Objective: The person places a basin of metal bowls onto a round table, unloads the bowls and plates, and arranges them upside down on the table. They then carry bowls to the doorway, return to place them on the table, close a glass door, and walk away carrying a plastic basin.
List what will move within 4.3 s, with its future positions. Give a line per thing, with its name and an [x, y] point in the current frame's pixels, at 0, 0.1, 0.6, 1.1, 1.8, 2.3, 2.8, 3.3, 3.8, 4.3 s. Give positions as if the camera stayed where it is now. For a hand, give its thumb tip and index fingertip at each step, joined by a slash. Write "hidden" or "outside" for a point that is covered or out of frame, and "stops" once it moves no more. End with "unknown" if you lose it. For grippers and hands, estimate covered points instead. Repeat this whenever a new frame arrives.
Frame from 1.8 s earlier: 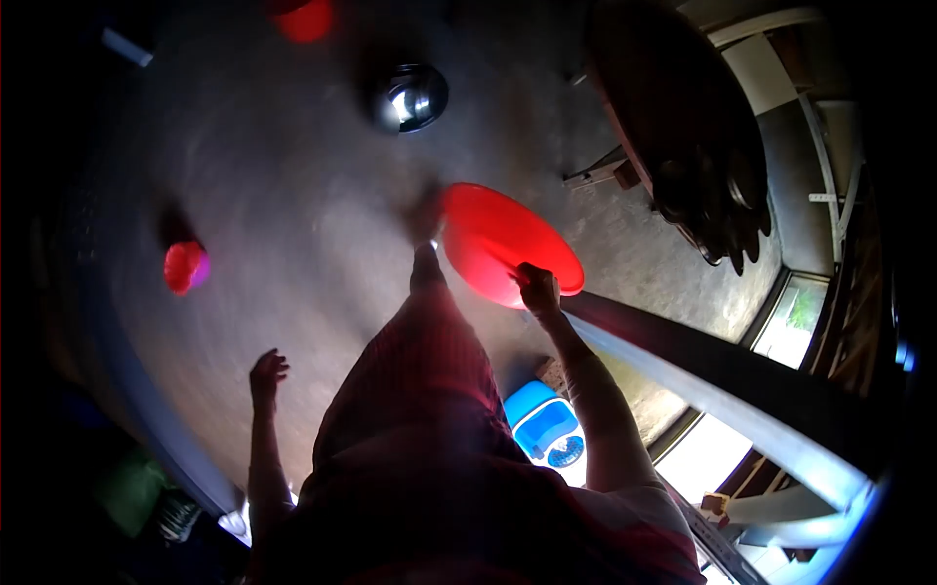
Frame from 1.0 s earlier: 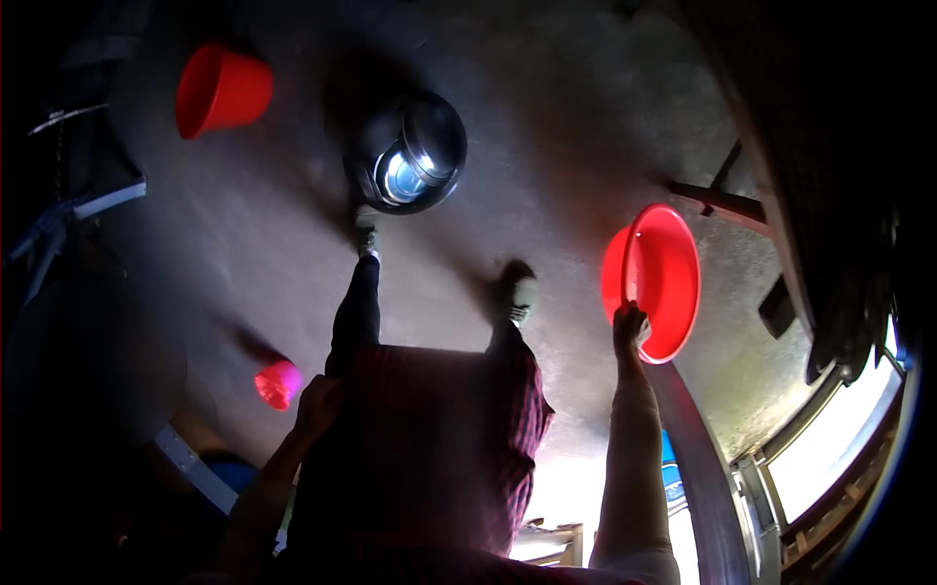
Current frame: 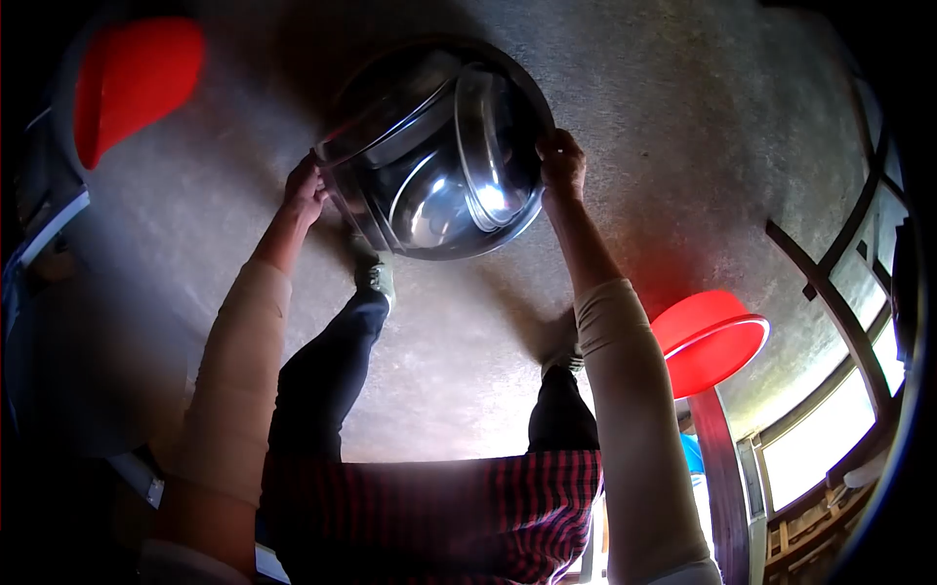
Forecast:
large steel basin: [435, 149] [434, 149] [479, 327] hidden hidden hidden hidden hidden hidden hidden
left hand: [323, 154]/[327, 153] [327, 154]/[328, 149] [234, 269]/[250, 263] unknown
right hand: [540, 140]/[538, 134] [541, 147]/[540, 141] [659, 372]/[656, 376] unknown

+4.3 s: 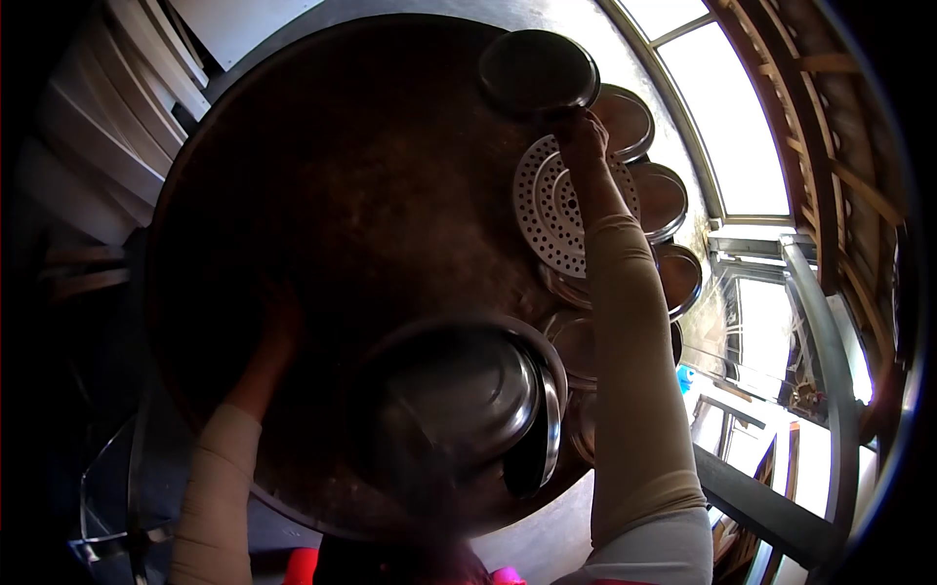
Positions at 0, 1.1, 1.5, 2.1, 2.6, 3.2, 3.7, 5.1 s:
round steel plate: hidden [423, 465] [418, 472] [389, 150] [421, 39] hidden hidden hidden
round steel plate: [468, 398] [468, 398] [468, 398] [468, 398] [468, 398] [443, 401] [450, 427] [471, 147]
left hand: [293, 325]/[280, 278] [292, 320]/[289, 284] [297, 318]/[284, 274] [303, 322]/[289, 281] [303, 322]/[287, 283] [306, 339]/[290, 287] [291, 303]/[286, 277] [294, 312]/[289, 287]
right hand: [555, 123]/[553, 120] [517, 434]/[521, 413] [455, 512]/[466, 505] [489, 190]/[474, 177] [453, 75]/[449, 70] [471, 420]/[462, 400] [520, 463]/[511, 443] [426, 307]/[414, 291]

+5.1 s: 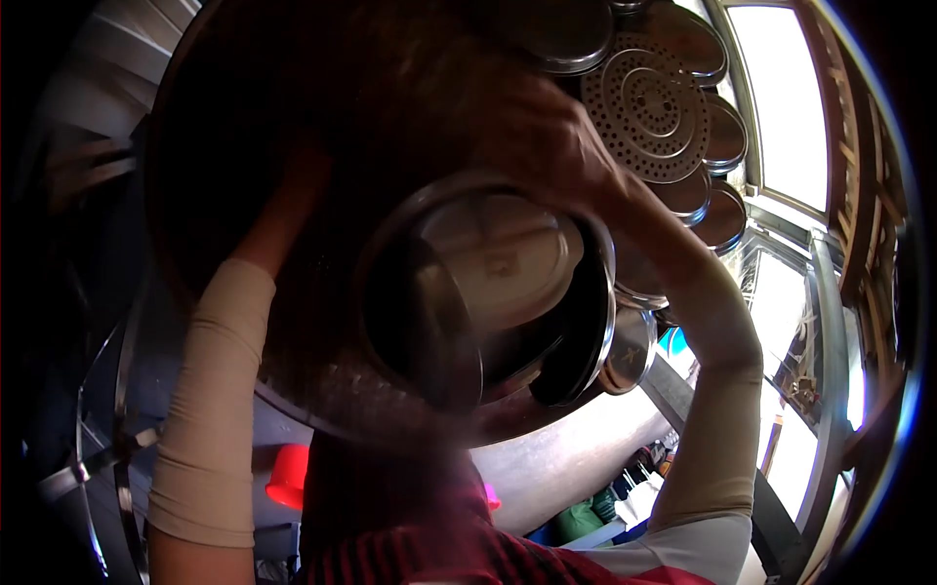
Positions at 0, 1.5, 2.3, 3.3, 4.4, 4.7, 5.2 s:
round steel plate: [444, 329] outside hidden outside stops
white divided plate: [498, 260] [498, 260] [498, 260] hidden outside outside outside
left hand: [313, 167]/[311, 140] [331, 187]/[309, 126] [333, 200]/[316, 132] [382, 295]/[383, 296] outside [424, 27]/[417, 13] [487, 359]/[494, 344]
right hand: [496, 145]/[485, 123] outside [409, 124]/[402, 124] [504, 470]/[502, 463] [443, 467]/[440, 462] [447, 467]/[444, 462] [467, 467]/[464, 461]

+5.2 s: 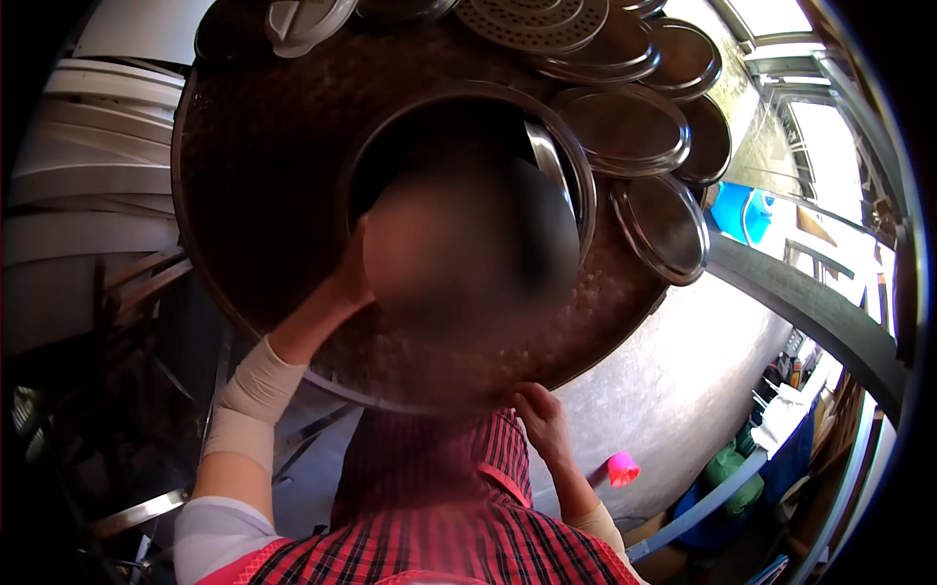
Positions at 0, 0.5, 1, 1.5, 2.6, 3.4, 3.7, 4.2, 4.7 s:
large steel basin: [466, 205] [477, 211] [485, 222] [480, 206] stops
shallow steel dish: hidden hidden hidden hidden [581, 230] [568, 235] [576, 223] [587, 222] [542, 254]
left hand: [434, 235]/[433, 219] [509, 289]/[510, 276] [606, 293]/[608, 281] [589, 241]/[585, 227] [539, 266]/[536, 244] [552, 265]/[549, 255] [553, 267]/[549, 258] [549, 263]/[548, 258] [499, 267]/[499, 261]
right hand: [519, 397]/[516, 392] [584, 315]/[586, 302] [600, 281]/[612, 272] [586, 283]/[573, 275] [653, 389]/[647, 380] [610, 336]/[612, 326] [580, 306]/[583, 304] [637, 308]/[640, 308] [643, 283]/[654, 284]

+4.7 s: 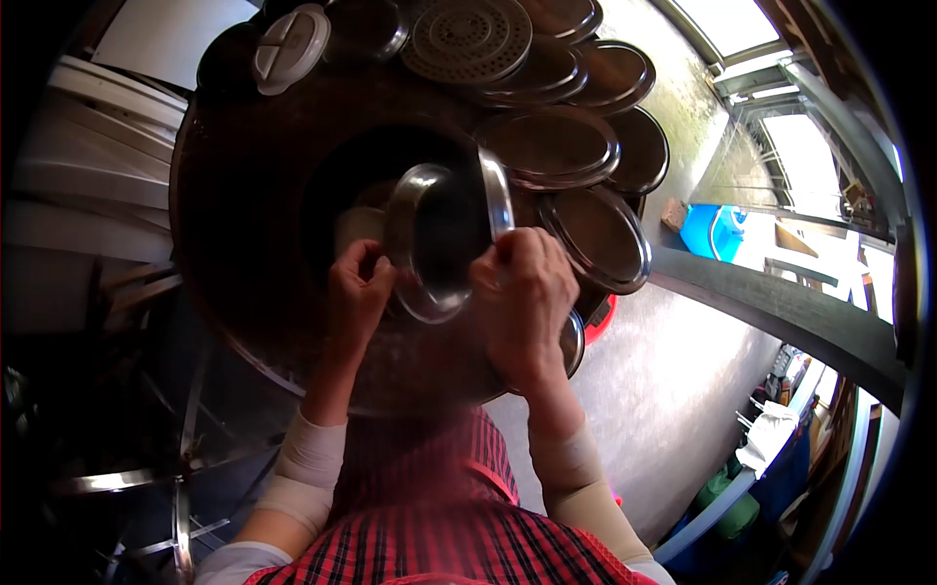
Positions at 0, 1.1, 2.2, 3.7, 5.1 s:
large steel basin: [407, 222] [407, 222] [407, 222] [368, 264] [359, 289]
shallow steel dish: [426, 243] [345, 58] [378, 84] stops
shallow steel dish: [493, 197] [428, 243] hidden [526, 217] [434, 136]
left hand: [391, 254]/[393, 250] [295, 78]/[295, 73] [434, 244]/[430, 243] [296, 327]/[295, 321] [322, 268]/[318, 260]
right hand: [497, 253]/[505, 251] [460, 389]/[453, 376] [454, 345]/[455, 327] [565, 260]/[558, 260] [469, 179]/[467, 177]

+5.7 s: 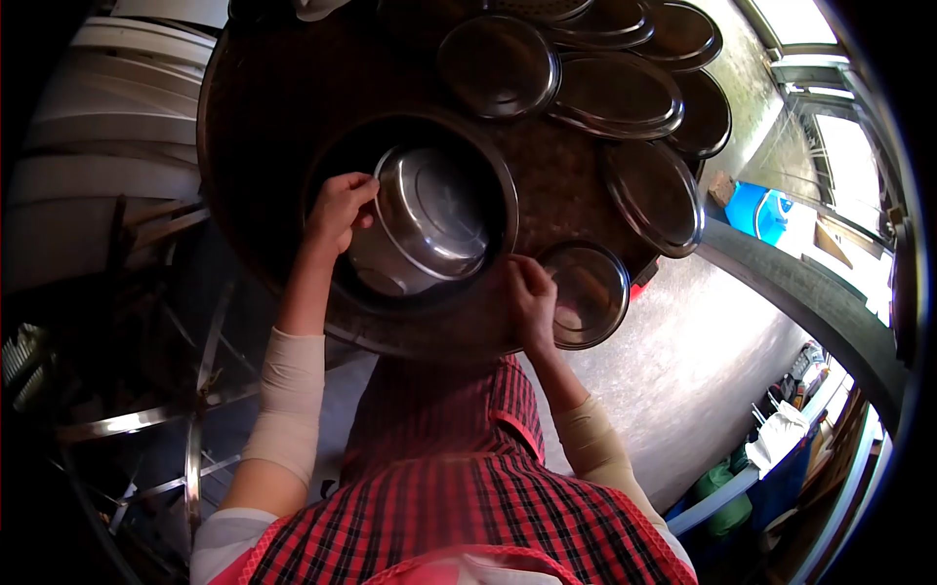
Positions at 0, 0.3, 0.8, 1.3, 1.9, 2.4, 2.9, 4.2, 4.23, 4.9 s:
shallow steel bowl: [430, 212] hidden hidden hidden [440, 207] [590, 178] [578, 174] stops
shallow steel bowl with sticker: hidden hidden hidden hidden hidden [394, 220] [423, 223] [475, 239] [468, 237] [241, 95]
left hand: [361, 176]/[369, 180] [387, 193]/[401, 189] [423, 208]/[437, 200] [417, 209]/[431, 199] [348, 202]/[360, 186] [338, 227]/[343, 216] [367, 241]/[375, 218] [499, 295]/[501, 280] [494, 297]/[495, 281] [225, 151]/[220, 147]
right hand: [513, 269]/[511, 263] [465, 279]/[462, 268] [464, 257]/[467, 250] [468, 261]/[471, 237] [477, 262]/[458, 246] [625, 222]/[618, 214] [625, 218]/[613, 208] [511, 338]/[514, 330] [509, 343]/[510, 335] [474, 298]/[469, 293]

